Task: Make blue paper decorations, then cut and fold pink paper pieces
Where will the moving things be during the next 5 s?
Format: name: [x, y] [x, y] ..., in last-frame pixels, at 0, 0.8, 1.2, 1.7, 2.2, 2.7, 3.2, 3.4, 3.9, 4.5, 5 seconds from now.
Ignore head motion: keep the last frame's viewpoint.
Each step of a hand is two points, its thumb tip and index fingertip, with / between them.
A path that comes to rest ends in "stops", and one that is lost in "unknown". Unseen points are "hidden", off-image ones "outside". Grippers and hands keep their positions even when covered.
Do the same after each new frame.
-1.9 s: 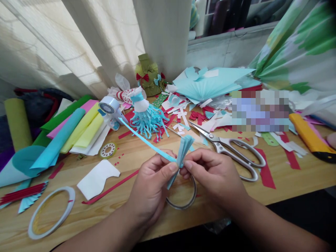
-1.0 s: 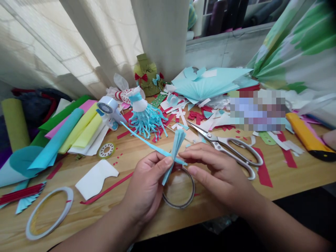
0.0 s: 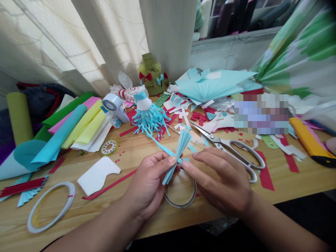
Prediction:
pleated light blue paper bow: [177, 158] [179, 157] [179, 158] [177, 158] [180, 159] [181, 162] [182, 168] [181, 167] [180, 170] [182, 180] [183, 172]
long light blue paper strip: [159, 145] [152, 143] [150, 144] [150, 146] [148, 142] [163, 149] [157, 143] [155, 141] [153, 126] [176, 121] [227, 112]
left hand: [177, 157]/[176, 163] [179, 159]/[175, 165] [179, 158]/[175, 164] [178, 158]/[174, 166] [180, 159]/[176, 165] [182, 162]/[177, 169] [186, 166]/[180, 176] [186, 167]/[181, 177] [183, 173]/[184, 183] [183, 182]/[183, 193] [184, 176]/[186, 186]
right hand: [200, 175]/[186, 172] [185, 167]/[185, 158] [186, 167]/[185, 160] [186, 164]/[183, 164] [184, 163]/[187, 165] [197, 170]/[192, 171] [191, 175]/[190, 178] [190, 171]/[189, 175] [188, 170]/[187, 174] [191, 173]/[190, 177] [190, 169]/[190, 172]

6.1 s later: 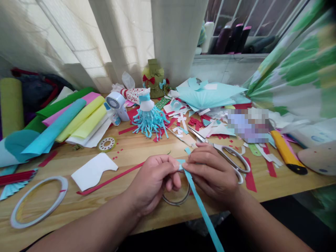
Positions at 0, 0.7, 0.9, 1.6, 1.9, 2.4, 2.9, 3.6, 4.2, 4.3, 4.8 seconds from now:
pleated light blue paper bow: [181, 167] [181, 164] [177, 165] [173, 167] [171, 162] [180, 164] [180, 165] [173, 164] [177, 159] [181, 158] [182, 163]
long light blue paper strip: [203, 211] [263, 156] [260, 173] [207, 213] [189, 209] [257, 150] [232, 147] [235, 210] [251, 205] [259, 179] [244, 165]
left hand: [182, 165]/[180, 175] [188, 170]/[185, 173] [183, 171]/[181, 174] [183, 168]/[180, 179] [182, 164]/[180, 177] [190, 171]/[186, 171] [185, 171]/[182, 176] [180, 167]/[176, 175] [185, 163]/[181, 168] [186, 165]/[182, 167] [182, 167]/[178, 174]

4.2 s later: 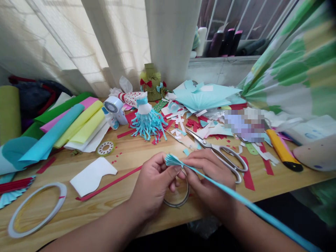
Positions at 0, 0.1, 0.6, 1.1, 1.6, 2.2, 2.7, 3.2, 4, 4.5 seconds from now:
pleated light blue paper bow: [175, 161] [179, 160] [180, 164] [178, 160] [183, 164] [178, 163] [173, 162] [178, 164] stops
long light blue paper strip: [247, 203] [253, 177] [239, 164] [244, 207] [245, 184] [226, 167] [209, 156] [219, 156] [218, 158] [218, 158]
left hand: [183, 164]/[179, 169] [184, 166]/[180, 168] [180, 168]/[176, 175] [181, 167]/[180, 176] [186, 170]/[180, 175] [180, 166]/[174, 173] [177, 160]/[169, 167] [181, 161]/[174, 166] [181, 162]/[173, 168] [180, 160]/[172, 166]
right hand: [188, 165]/[183, 165] [187, 166]/[184, 168] [185, 167]/[187, 170] [186, 168]/[184, 169] [187, 168]/[183, 171] [187, 164]/[183, 166] [232, 151]/[234, 148] [224, 162]/[227, 138] [205, 160]/[206, 159] [262, 150]/[265, 151]

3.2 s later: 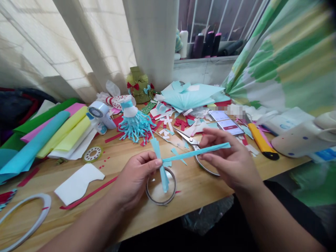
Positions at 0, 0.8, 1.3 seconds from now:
right hand: [201, 157]/[203, 135] [184, 157]/[184, 156] [230, 144]/[230, 144]

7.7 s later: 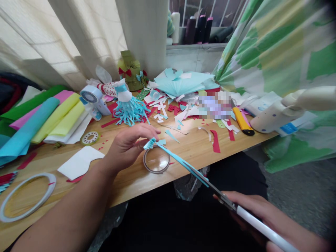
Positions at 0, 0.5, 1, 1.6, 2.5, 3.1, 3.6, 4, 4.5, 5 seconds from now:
pleated light blue paper bow: [153, 143] [156, 140] [157, 141] [161, 143] [163, 139] [164, 139] stops
long light blue paper strip: [183, 162] [184, 166] [184, 167] [186, 174] [185, 173] [188, 179] [189, 173] [186, 178] stops
large silver scissors: [228, 203] [227, 203] [226, 203] [224, 202] [220, 199] [220, 200] [219, 196] [217, 198] stops
left hand: [152, 144]/[157, 142] [153, 144]/[157, 141] [153, 144]/[157, 143] [155, 147]/[159, 146] [158, 148]/[158, 148] stops

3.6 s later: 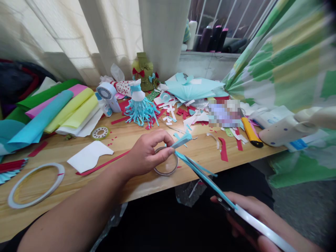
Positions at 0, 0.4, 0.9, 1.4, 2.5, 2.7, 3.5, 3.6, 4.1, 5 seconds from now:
pleated light blue paper bow: [180, 142] [180, 142] [181, 142] [181, 142] [182, 145] [182, 145] [157, 131] [156, 130] [161, 134] [170, 139]
long light blue paper strip: [205, 178] [202, 183] [202, 183] [202, 186] [202, 181] [204, 182] [187, 133] [187, 131] [195, 136] [207, 137]
large silver scissors: [229, 206] [229, 207] [228, 206] [228, 206] [223, 204] [224, 204] [213, 150] [212, 148] [213, 144] [213, 144]
left hand: [174, 150]/[172, 152] [174, 151]/[172, 152] [173, 152]/[174, 151] [173, 150]/[173, 151] [177, 153]/[174, 155] [177, 154]/[174, 155] [162, 128]/[157, 133] [161, 127]/[157, 132] [165, 130]/[161, 136] [173, 137]/[168, 143]
right hand: [261, 248]/[219, 199] outside/[219, 202] outside/[215, 200] [270, 251]/[219, 202] outside/[207, 205] outside/[214, 219] [219, 157]/[215, 146] [216, 155]/[211, 144] [223, 147]/[222, 137] [176, 137]/[175, 142]

